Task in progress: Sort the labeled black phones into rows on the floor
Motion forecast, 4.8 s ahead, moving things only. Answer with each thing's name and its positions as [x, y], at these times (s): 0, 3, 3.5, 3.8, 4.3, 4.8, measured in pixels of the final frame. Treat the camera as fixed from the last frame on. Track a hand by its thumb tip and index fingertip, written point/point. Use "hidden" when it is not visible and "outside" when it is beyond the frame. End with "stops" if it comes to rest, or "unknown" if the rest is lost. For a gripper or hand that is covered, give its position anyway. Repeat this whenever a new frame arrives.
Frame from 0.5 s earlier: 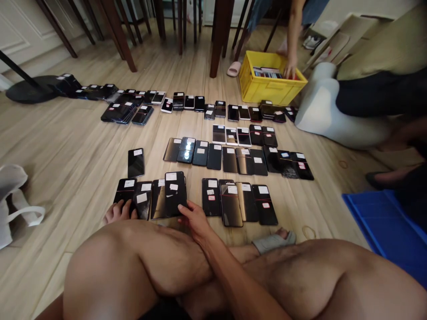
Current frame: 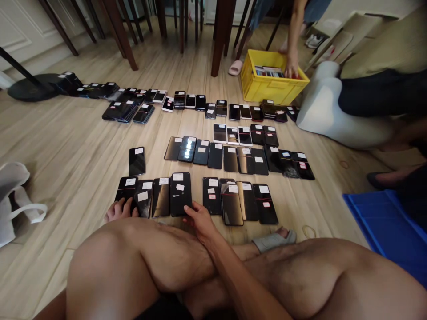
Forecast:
black phone with one label: [137, 161] [137, 158] [150, 153] [191, 190] [194, 195] [194, 196]
left hand: [134, 207]/[130, 198] [147, 164]/[132, 160] [154, 152]/[155, 155] [191, 191]/[189, 187] [195, 198]/[194, 196] [195, 195]/[192, 196]

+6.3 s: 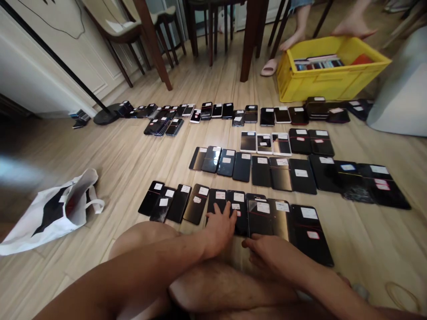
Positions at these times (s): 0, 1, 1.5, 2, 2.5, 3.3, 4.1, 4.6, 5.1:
left hand: [228, 228]/[237, 211] [231, 227]/[241, 213] [230, 227]/[239, 214] [236, 235]/[244, 222] [239, 233]/[243, 222] [242, 237]/[244, 224] stops

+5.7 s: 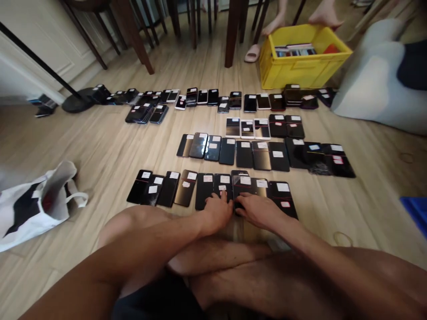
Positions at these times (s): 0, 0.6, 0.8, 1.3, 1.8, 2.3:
left hand: [227, 211]/[231, 201] [219, 203]/[223, 189] stops

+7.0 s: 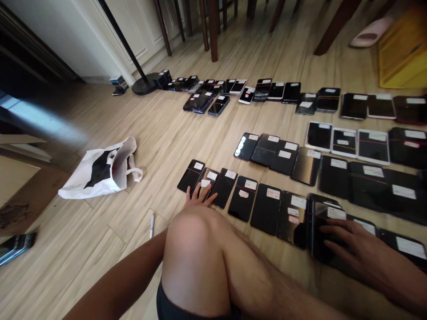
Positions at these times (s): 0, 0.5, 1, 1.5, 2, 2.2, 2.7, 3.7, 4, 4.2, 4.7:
left hand: [213, 210]/[216, 194] [211, 207]/[215, 195] [210, 206]/[215, 196] [210, 206]/[215, 196] [210, 205]/[215, 195] [210, 205]/[215, 196] [209, 205]/[215, 195] [222, 209]/[219, 192] stops

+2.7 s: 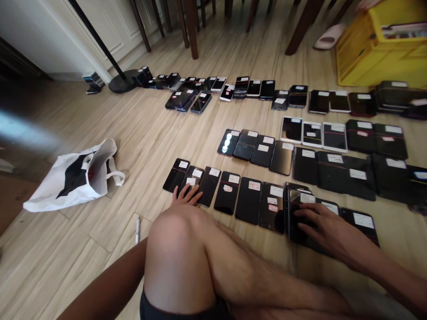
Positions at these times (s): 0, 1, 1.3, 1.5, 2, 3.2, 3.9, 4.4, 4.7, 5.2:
left hand: [196, 203]/[201, 192] [209, 205]/[205, 189] stops
right hand: [299, 222]/[294, 215] [298, 221]/[293, 215] [298, 221]/[292, 215] [299, 221]/[293, 214] [299, 222]/[292, 214] [341, 231]/[354, 234] [326, 226]/[337, 229] [311, 216]/[316, 206] [280, 216]/[277, 209] [245, 208]/[263, 194]

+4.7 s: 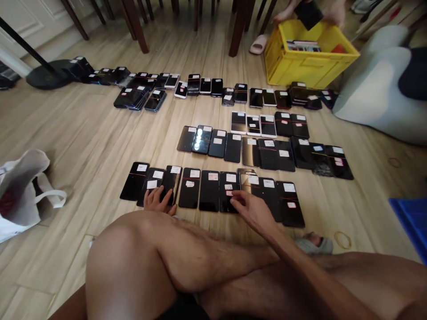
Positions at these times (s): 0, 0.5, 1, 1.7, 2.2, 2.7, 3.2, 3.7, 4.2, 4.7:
black phone with three stickers: [229, 192] [229, 192] [229, 192] [229, 192] [229, 191] [228, 190] [226, 190] [224, 192] [240, 184] [289, 161]
right hand: [234, 199]/[232, 194] [207, 200]/[220, 183] [203, 199]/[214, 182] [202, 200]/[213, 182] [215, 200]/[224, 186] [227, 200]/[224, 189] [220, 203]/[232, 185] [225, 203]/[233, 191] [245, 197]/[244, 193] [297, 174]/[296, 170]

